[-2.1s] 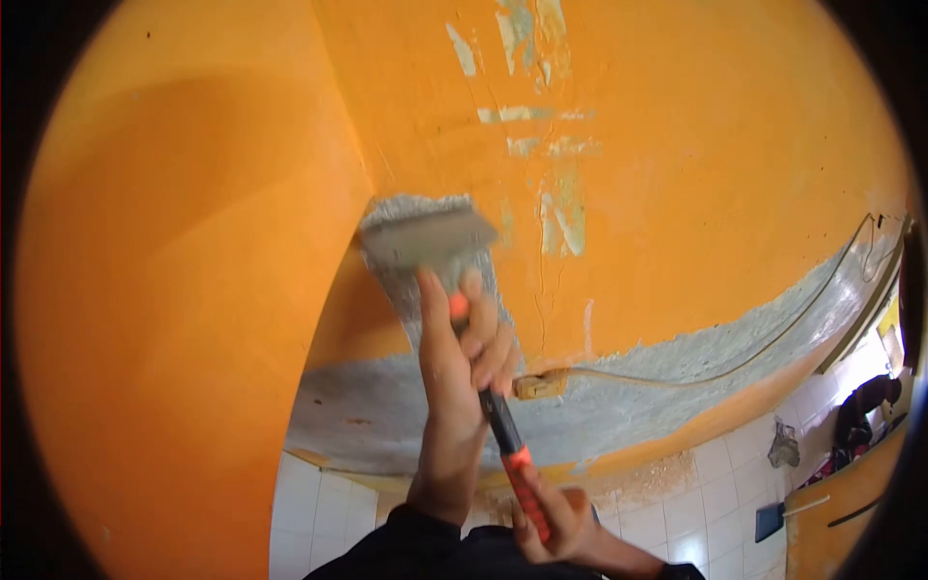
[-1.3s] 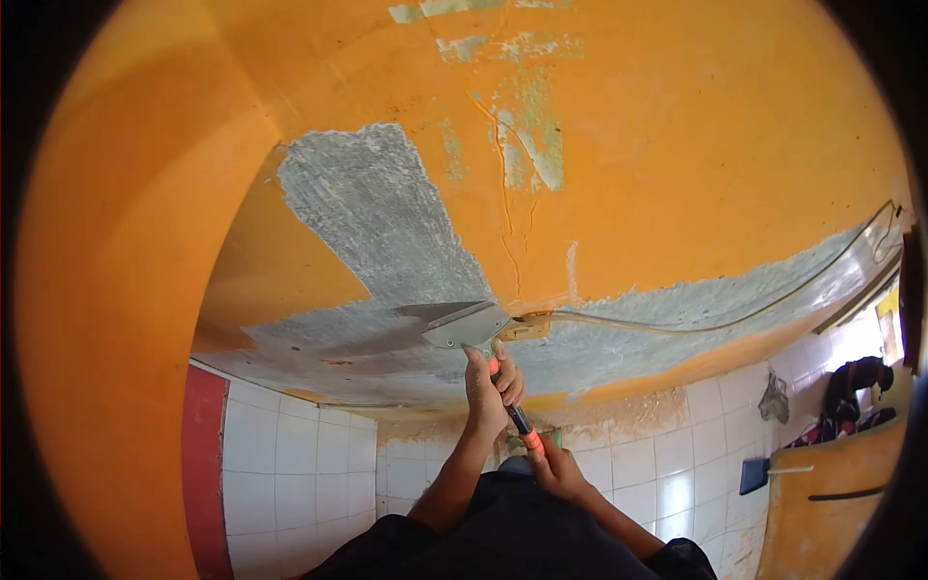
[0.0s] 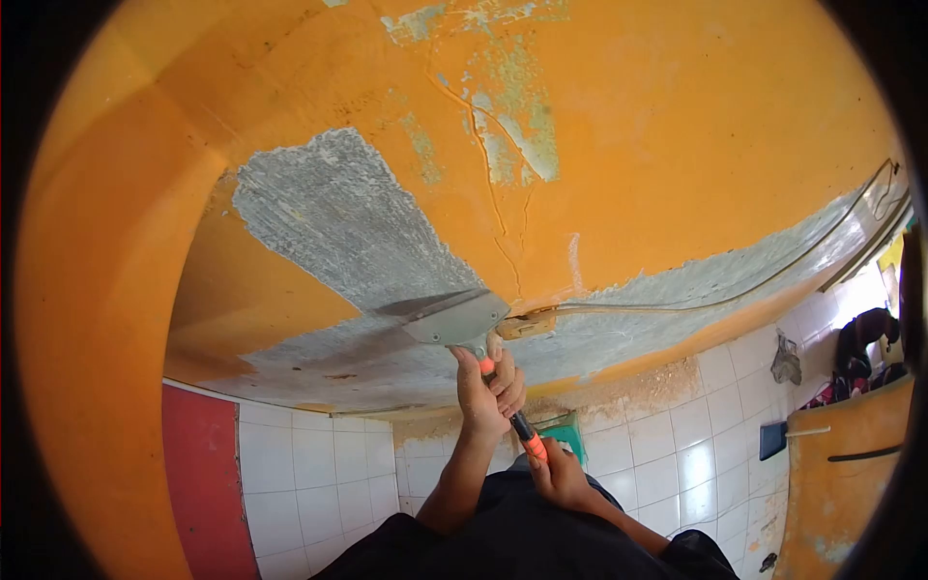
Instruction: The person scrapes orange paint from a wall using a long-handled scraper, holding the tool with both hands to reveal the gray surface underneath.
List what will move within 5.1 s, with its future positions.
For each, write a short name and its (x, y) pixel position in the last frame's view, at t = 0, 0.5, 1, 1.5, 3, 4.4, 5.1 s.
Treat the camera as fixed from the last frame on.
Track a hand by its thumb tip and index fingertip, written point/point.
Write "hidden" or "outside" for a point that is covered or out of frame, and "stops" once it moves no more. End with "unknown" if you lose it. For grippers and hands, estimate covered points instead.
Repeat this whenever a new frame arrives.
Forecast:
wide metal scraper with orange and black handle: (486, 367) (484, 363) (480, 359) (467, 355) (452, 348) (459, 340) (448, 346)
left hand: (445, 348)/(492, 359) (441, 344)/(491, 353) (434, 338)/(486, 353) (417, 336)/(472, 347) (400, 326)/(456, 342) unknown
right hand: (530, 460)/(535, 444) (531, 468)/(533, 455) (528, 465)/(534, 451) (523, 472)/(527, 460) (513, 474)/(515, 463) (508, 467)/(512, 464) (507, 468)/(512, 461)

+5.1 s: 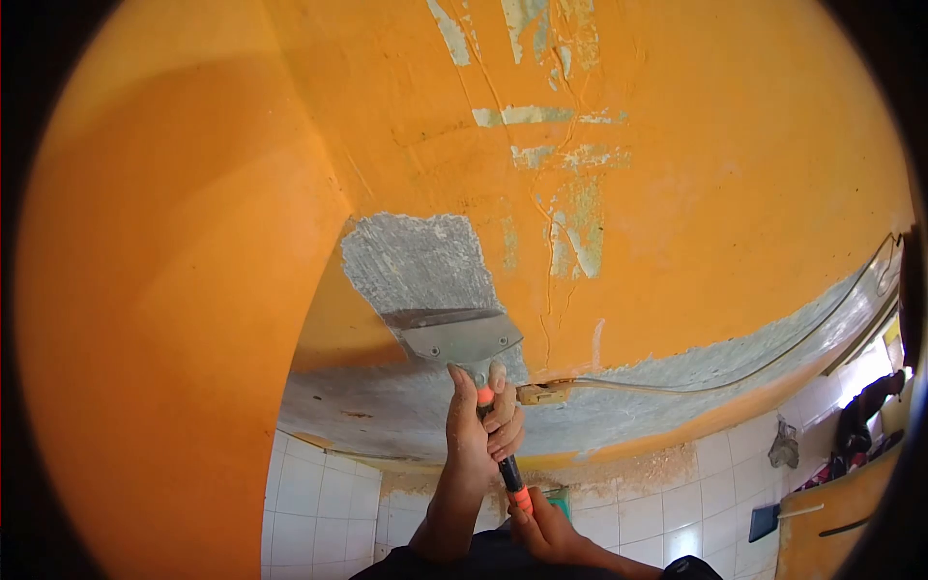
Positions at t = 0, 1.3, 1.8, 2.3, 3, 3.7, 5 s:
wide metal scraper with orange and black handle: (484, 397) (477, 381) (471, 370) (468, 364) (462, 353) (462, 356) (459, 348)
left hand: (445, 365)/(494, 384) (436, 352)/(490, 379) (428, 340)/(483, 368) (418, 331)/(481, 361) (408, 318)/(477, 347) stops
right hand: (514, 510)/(518, 507) (513, 522)/(508, 515) (511, 518)/(511, 514) (513, 522)/(507, 518) (514, 521)/(510, 518) (521, 519)/(512, 514) (514, 526)/(506, 524)

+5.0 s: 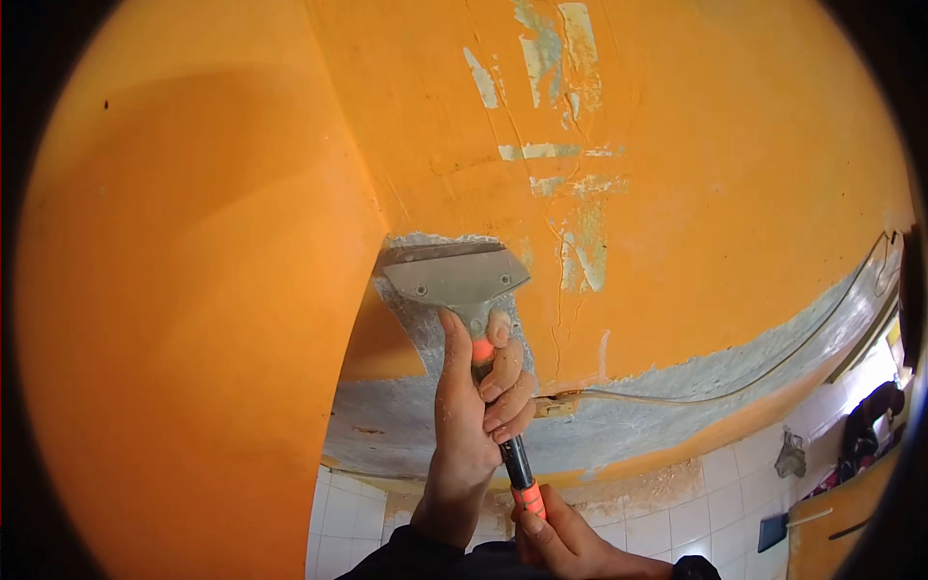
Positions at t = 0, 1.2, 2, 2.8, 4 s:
wide metal scraper with orange and black handle: (483, 352) (482, 347) (531, 441) stops
left hand: (439, 321)/(499, 348) (436, 313)/(502, 338) (512, 421)/(540, 435) stops
right hand: (533, 519)/(523, 521) (532, 508)/(526, 504) (551, 509)/(549, 499) (544, 505)/(546, 506) (544, 506)/(546, 508)

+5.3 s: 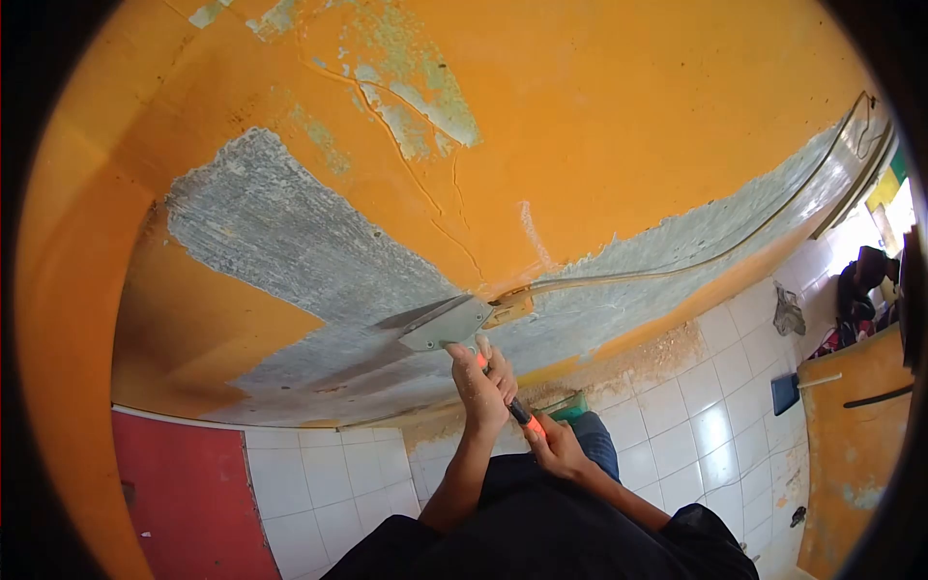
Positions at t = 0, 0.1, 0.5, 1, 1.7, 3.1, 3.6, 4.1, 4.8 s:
wide metal scraper with orange and black handle: (481, 361) (481, 362) (482, 361) (482, 361) (479, 361) (473, 362) (470, 361) (465, 358) (444, 354)
left hand: (446, 346)/(489, 359) (446, 347)/(488, 360) (447, 346)/(490, 357) (445, 345)/(489, 357) (442, 346)/(486, 356) (432, 344)/(481, 357) (428, 344)/(478, 357) (420, 339)/(472, 353) (394, 339)/(448, 345)
right hand: (527, 434)/(532, 433) (526, 433)/(531, 434) (527, 430)/(532, 432) (528, 431)/(535, 434) (528, 433)/(533, 436) (524, 443)/(528, 444) (524, 444)/(528, 447) (523, 444)/(524, 446) (524, 459)/(522, 466)

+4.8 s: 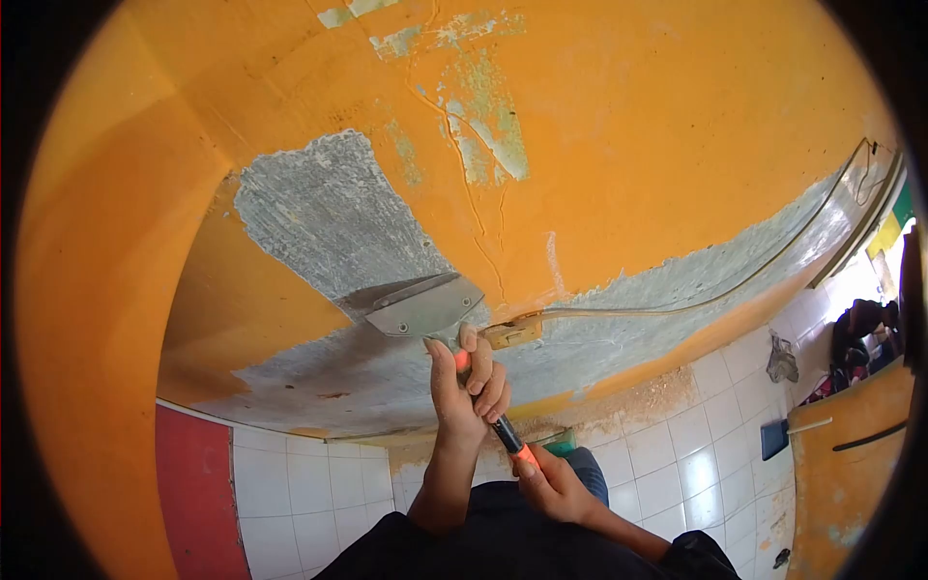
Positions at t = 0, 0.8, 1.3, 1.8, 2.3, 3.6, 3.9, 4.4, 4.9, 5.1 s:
wide metal scraper with orange and black handle: (463, 362) (455, 360) (454, 356) (454, 351) (450, 346) (424, 330) (417, 329) (407, 319) (399, 314) (401, 311)
right hand: (525, 469)/(521, 477) (525, 483)/(513, 487) (519, 483)/(514, 483) (520, 474)/(516, 472) (519, 473)/(513, 474) (510, 482)/(497, 482) (505, 489)/(491, 484) (506, 488)/(489, 487) (501, 494)/(484, 496) (499, 487)/(483, 487)

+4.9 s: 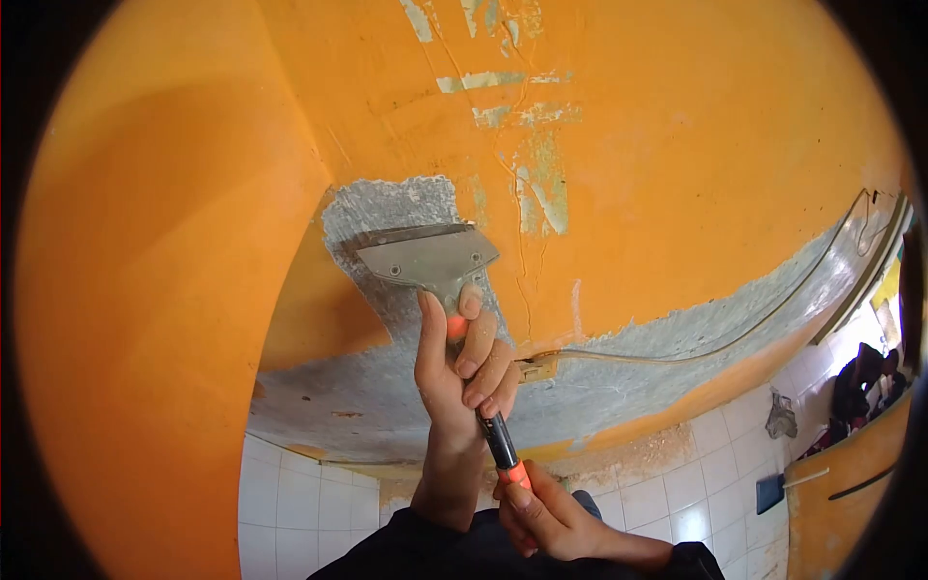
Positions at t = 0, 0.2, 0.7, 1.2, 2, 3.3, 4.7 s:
wide metal scraper with orange and black handle: (457, 329) (458, 328) (454, 321) (450, 311) (473, 359) (512, 413) (515, 410)
left hand: (416, 299)/(467, 314) (418, 298)/(470, 309) (414, 287)/(467, 298) (411, 285)/(465, 295) (438, 336)/(487, 342) (491, 393)/(520, 408) (495, 388)/(523, 406)
right hand: (522, 495)/(503, 500) (520, 489)/(503, 493) (523, 485)/(503, 490) (530, 476)/(509, 485) (531, 473)/(519, 477) (541, 480)/(542, 489) (547, 474)/(546, 490)

